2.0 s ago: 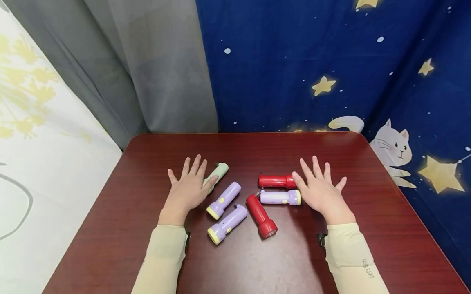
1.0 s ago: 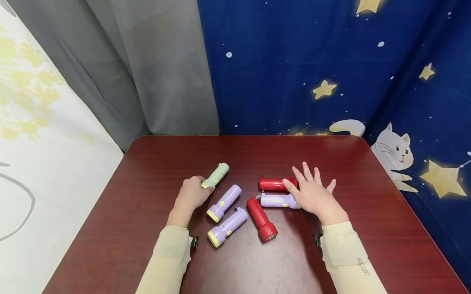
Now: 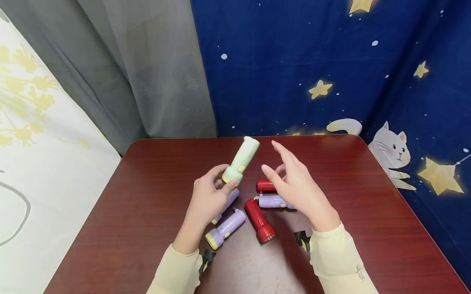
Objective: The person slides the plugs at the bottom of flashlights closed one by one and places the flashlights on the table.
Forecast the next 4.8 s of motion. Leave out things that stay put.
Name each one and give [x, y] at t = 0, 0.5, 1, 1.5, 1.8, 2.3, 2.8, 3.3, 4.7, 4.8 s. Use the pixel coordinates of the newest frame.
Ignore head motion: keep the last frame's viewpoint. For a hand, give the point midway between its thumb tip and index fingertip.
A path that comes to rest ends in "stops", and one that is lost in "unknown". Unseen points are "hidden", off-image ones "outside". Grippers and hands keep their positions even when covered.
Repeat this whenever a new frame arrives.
pale green flashlight: [241, 160] [259, 173] [256, 180] [251, 183] [250, 184] [249, 186] [251, 189] stops
left hand: [229, 175] [246, 186] [251, 185] [245, 186] [244, 187] [243, 188] [246, 192] stops
right hand: [263, 156] [262, 161] [256, 171] [249, 178] [246, 181] [245, 185] [248, 189] [250, 193] stops

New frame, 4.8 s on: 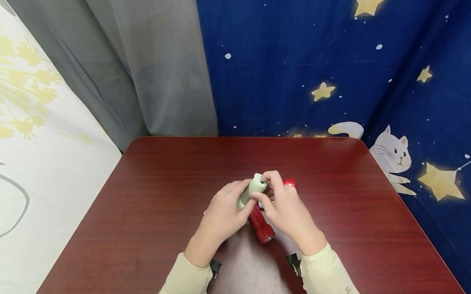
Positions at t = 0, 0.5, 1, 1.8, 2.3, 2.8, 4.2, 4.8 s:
pale green flashlight: [252, 189] [249, 189] [215, 164] [192, 159] [189, 159] stops
purple flashlight with yellow rim: [266, 205] [266, 205] [266, 205] [273, 205] [273, 206] [272, 206] [279, 206] [278, 203]
left hand: [249, 192] [246, 188] [212, 163] [188, 158] [184, 161] stops
right hand: [253, 190] [254, 183] [257, 189] [260, 204] [265, 207] [270, 207] [281, 209] [278, 206]

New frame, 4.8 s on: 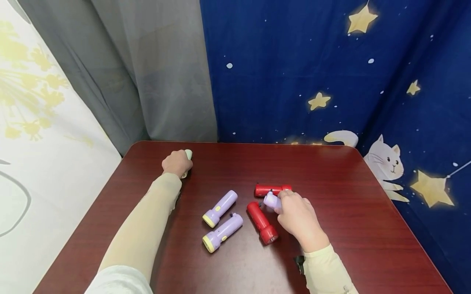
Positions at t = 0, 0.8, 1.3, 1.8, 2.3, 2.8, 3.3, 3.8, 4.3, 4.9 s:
purple flashlight with yellow rim: [275, 203] [274, 195] [270, 189] [247, 202] [245, 203] [246, 206] [246, 207] [247, 207] stops
left hand: [181, 164] [194, 146] [234, 177] [244, 195] [243, 197] [245, 198] stops
right hand: [275, 208] [272, 198] [268, 192] [246, 198] [244, 194] [242, 199] [242, 200] [244, 200] [245, 203] [248, 206]

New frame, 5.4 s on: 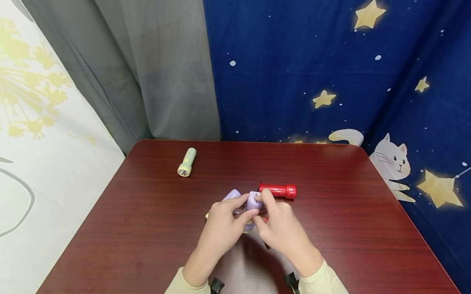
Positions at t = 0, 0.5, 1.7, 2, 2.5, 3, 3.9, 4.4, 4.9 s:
purple flashlight with yellow rim: [252, 211] [253, 210] [257, 209] [255, 210] [239, 194] [231, 182] [214, 165] [211, 163] [210, 161]
red flashlight: [267, 233] [267, 233] [267, 233] [267, 233] [267, 233] [264, 223] [263, 221] stops
left hand: [250, 203] [250, 203] [252, 214] [250, 215] [235, 200] [226, 184] [210, 168] [206, 165] [206, 165]
right hand: [253, 210] [254, 211] [257, 196] [257, 191] [259, 215] [259, 223] stops

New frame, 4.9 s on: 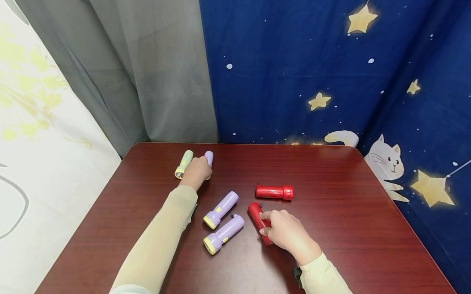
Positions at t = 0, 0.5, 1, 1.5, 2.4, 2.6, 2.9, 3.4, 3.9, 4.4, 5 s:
red flashlight: [259, 223] [259, 222] [263, 218] [265, 208] [264, 201] [258, 203] [255, 202] [250, 201] [251, 206] [254, 211] [255, 216]
left hand: [203, 168] [202, 162] [214, 149] [233, 167] [241, 191] [244, 191] [242, 187] [241, 185] [245, 189] [251, 196] [254, 200]
right hand: [257, 226] [256, 225] [261, 220] [262, 210] [261, 203] [255, 204] [252, 205] [249, 204] [249, 199] [252, 198] [251, 203]

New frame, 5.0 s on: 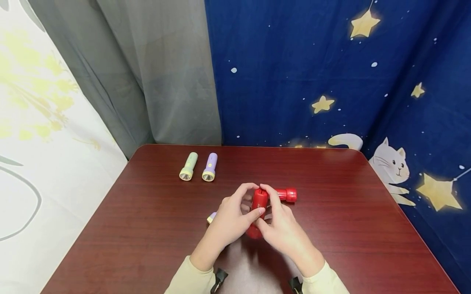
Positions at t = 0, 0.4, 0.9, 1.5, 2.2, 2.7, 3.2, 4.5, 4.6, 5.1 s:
right hand: [254, 203] [253, 202] [256, 204] [257, 205] [258, 206] [257, 208] [255, 208] [258, 214] stops

